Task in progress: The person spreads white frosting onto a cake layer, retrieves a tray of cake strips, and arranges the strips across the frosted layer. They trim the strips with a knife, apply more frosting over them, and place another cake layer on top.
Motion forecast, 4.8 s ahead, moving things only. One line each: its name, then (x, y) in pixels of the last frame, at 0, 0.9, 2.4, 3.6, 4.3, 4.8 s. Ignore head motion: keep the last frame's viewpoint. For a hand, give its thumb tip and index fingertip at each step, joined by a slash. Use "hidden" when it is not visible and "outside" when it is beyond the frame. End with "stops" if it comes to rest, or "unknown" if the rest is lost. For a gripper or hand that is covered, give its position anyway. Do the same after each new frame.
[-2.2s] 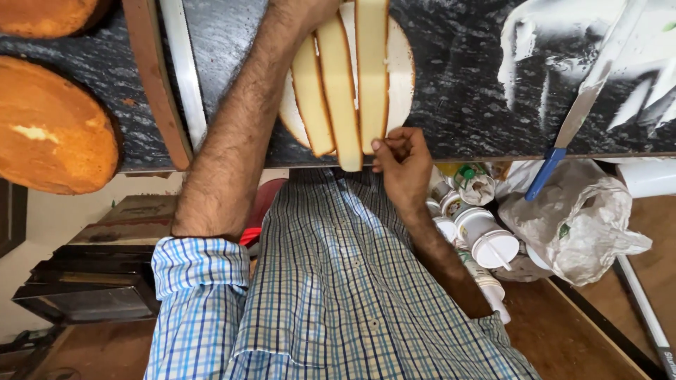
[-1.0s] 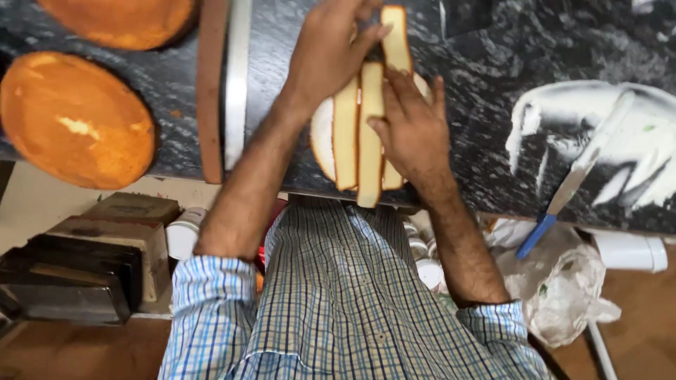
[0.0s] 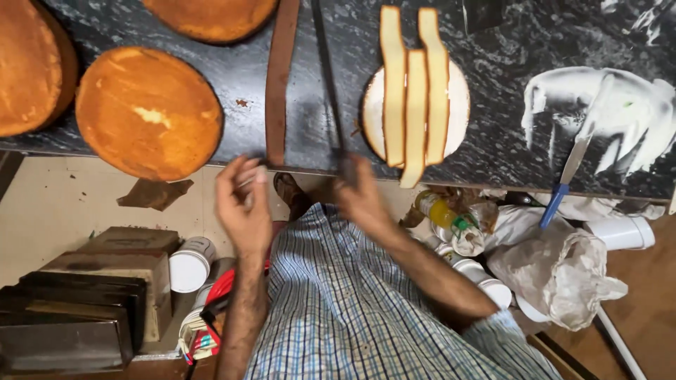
long serrated knife: (331, 90) (471, 64) (510, 72) (515, 99) (441, 158) (433, 153)
short yellow cake piece: hidden hidden (358, 31) (383, 39) stops
left hand: (264, 173)/(247, 155) (393, 49)/(367, 17) (427, 23)/(412, 17) (371, 66)/(353, 61) (434, 171)/(413, 168) (424, 166)/(414, 161)
right hand: (341, 186)/(350, 153) (552, 51)/(529, 41) (583, 85)/(564, 66) (537, 158)/(535, 141) (504, 182)/(499, 174) (487, 172)/(483, 164)

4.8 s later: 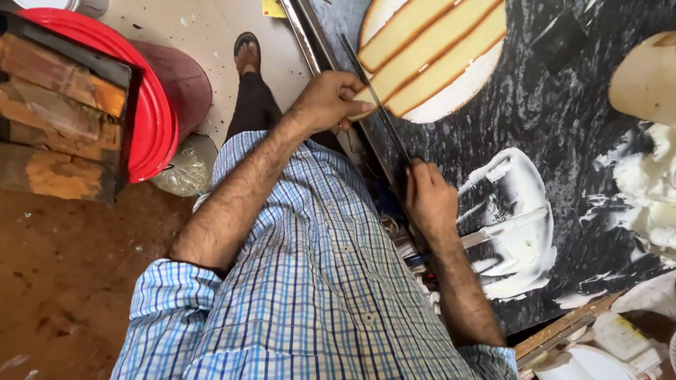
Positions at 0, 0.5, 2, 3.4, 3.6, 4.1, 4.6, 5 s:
long serrated knife: (384, 116) (393, 101) (500, 112) (543, 70) stops
short yellow cake piece: hidden hidden hidden (464, 113) (462, 99) (464, 86) (462, 88) (471, 82)
short yellow cake piece: (362, 102) (325, 84) outside (354, 21) (358, 73) (360, 86) (361, 92) (354, 90)
left hand: (368, 108)/(364, 98) (333, 82)/(334, 66) outside (349, 42)/(381, 21) (361, 75)/(386, 54) (369, 83)/(383, 63) (371, 85)/(382, 67) (365, 83)/(374, 68)
right hand: (409, 169)/(413, 160) (405, 175)/(404, 163) (442, 173)/(461, 164) (483, 107)/(489, 94) (477, 90)/(486, 83) (480, 67)/(490, 68) (485, 64)/(487, 73) (479, 58)/(493, 57)

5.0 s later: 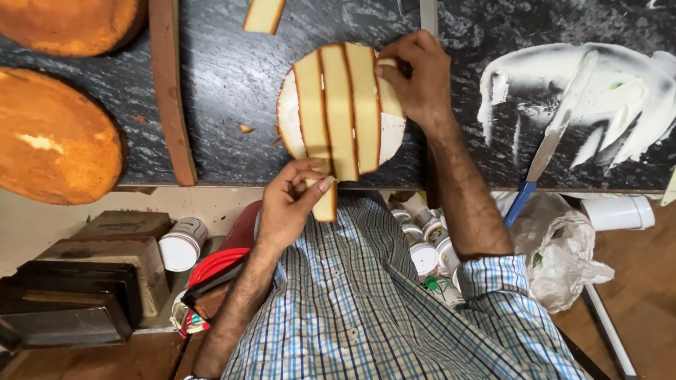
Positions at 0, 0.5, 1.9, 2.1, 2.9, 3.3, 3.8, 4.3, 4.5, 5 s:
short yellow cake piece: (264, 15) (264, 15) (264, 15) (266, 13) (396, 164) (389, 150) (397, 141) (386, 147) (385, 150) (392, 143)
short yellow cake piece: (324, 202) (324, 207) (371, 122) (367, 18) hidden hidden hidden hidden hidden hidden
left hand: (326, 185)/(322, 166) (324, 187)/(321, 167) (349, 99)/(349, 80) (283, 6)/outside (393, 165)/(411, 127) (401, 135)/(415, 96) (377, 122)/(385, 96) (382, 180)/(376, 141) (377, 178)/(378, 136) (370, 161)/(403, 138)
right hand: (377, 68)/(385, 58) (391, 66)/(391, 57) (384, 140)/(388, 131) (432, 50)/(447, 29) (403, 178)/(408, 159) (397, 161)/(403, 158) (412, 161)/(416, 157) (398, 163)/(407, 152) (394, 166)/(404, 154) (399, 155)/(406, 141)

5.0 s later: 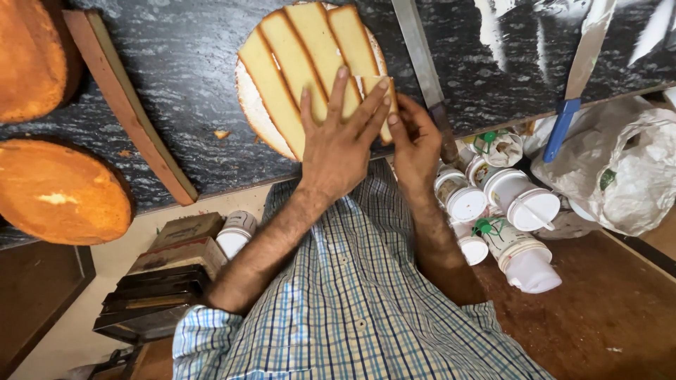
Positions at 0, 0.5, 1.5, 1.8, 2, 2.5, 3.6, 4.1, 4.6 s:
long serrated knife: (419, 55) (419, 55) (428, 60) (418, 99) (405, 135) (386, 151) outside stops
left hand: (358, 134)/(388, 99) (359, 137)/(377, 91) (368, 186)/(390, 107) (358, 190)/(386, 110) (356, 189)/(387, 111) (350, 184)/(389, 113) (341, 150)/(312, 69) (389, 138)/(358, 42) (390, 102)/(340, 11)
right hand: (392, 117)/(397, 97) (387, 120)/(396, 112) (430, 130)/(464, 100) (405, 174)/(415, 163) (371, 198)/(386, 186) (346, 198)/(363, 188) (386, 125)/(399, 93) (398, 54)/(397, 28) (342, 2)/outside

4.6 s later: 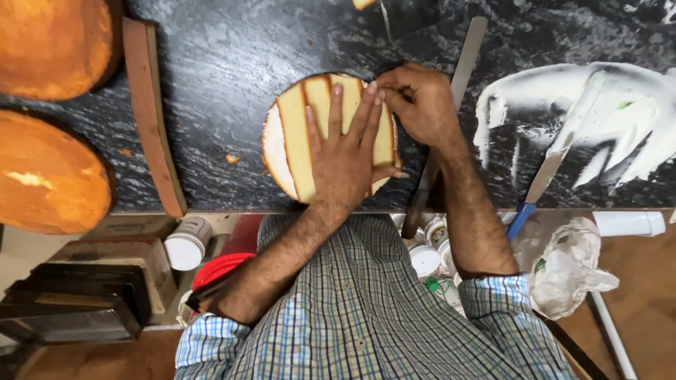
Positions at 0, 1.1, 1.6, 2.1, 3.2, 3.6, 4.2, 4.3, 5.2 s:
long serrated knife: (461, 84) (461, 84) (461, 84) (461, 84) (431, 149) (293, 205) (236, 207) (235, 202) (373, 216)
short yellow cake piece: (363, 3) outside (255, 174) (273, 150) (274, 141) (273, 132) (281, 137) (281, 135) (275, 130)
wedge-shaped cake scrap: hidden hidden hidden hidden hidden hidden hidden (268, 116) (237, 61)
left hand: (397, 176)/(378, 97) (272, 160)/(239, 125) (245, 175)/(250, 156) (269, 148)/(265, 132) (304, 173)/(267, 116) (262, 126)/(257, 107) (259, 125)/(259, 109) (258, 124)/(258, 110) (302, 221)/(285, 171)
right hand: (381, 90)/(378, 80) outside (277, 226)/(276, 207) (340, 234)/(341, 221) (404, 223)/(430, 195) (303, 264)/(300, 268) (244, 256)/(253, 263) (244, 248)/(254, 255) (353, 259)/(360, 250)

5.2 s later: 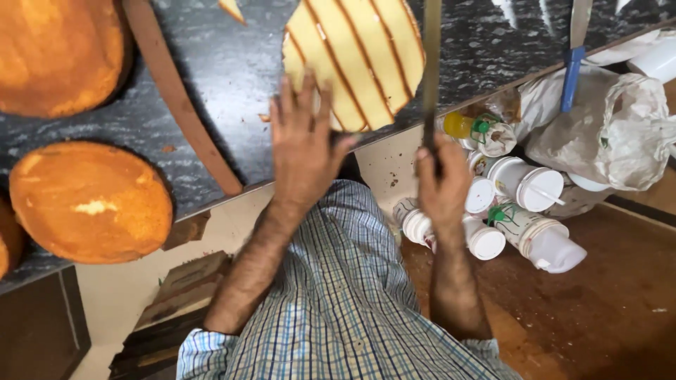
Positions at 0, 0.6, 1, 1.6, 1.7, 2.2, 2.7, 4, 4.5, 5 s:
long serrated knife: (431, 74) outside (434, 14) (434, 14) (434, 14) (398, 49) (224, 113) (226, 119) (235, 131) (244, 138)
long brown-crusted cake strip: (174, 95) (174, 95) (174, 95) (174, 95) (179, 100) (210, 110) (228, 124) (238, 138) (246, 149) (256, 161)
small cake scrap: hidden (428, 49) (437, 94) (234, 44) (234, 44) hidden hidden hidden hidden hidden
left hand: (357, 138)/(322, 83) (395, 148)/(367, 89) (346, 161)/(336, 139) (218, 150)/(163, 133) (222, 152)/(168, 130) (196, 85)/(152, 62) (174, 54)/(152, 24) (179, 63)/(186, 73) unknown
right hand: (423, 151)/(426, 140) (432, 58)/(442, 35) (442, 105)/(446, 95) (362, 102)/(369, 67) (417, 101)/(437, 66) (385, 161)/(389, 141) (268, 196)/(275, 174) (256, 181)/(267, 167) (258, 186)/(271, 177) (259, 187)/(275, 179)

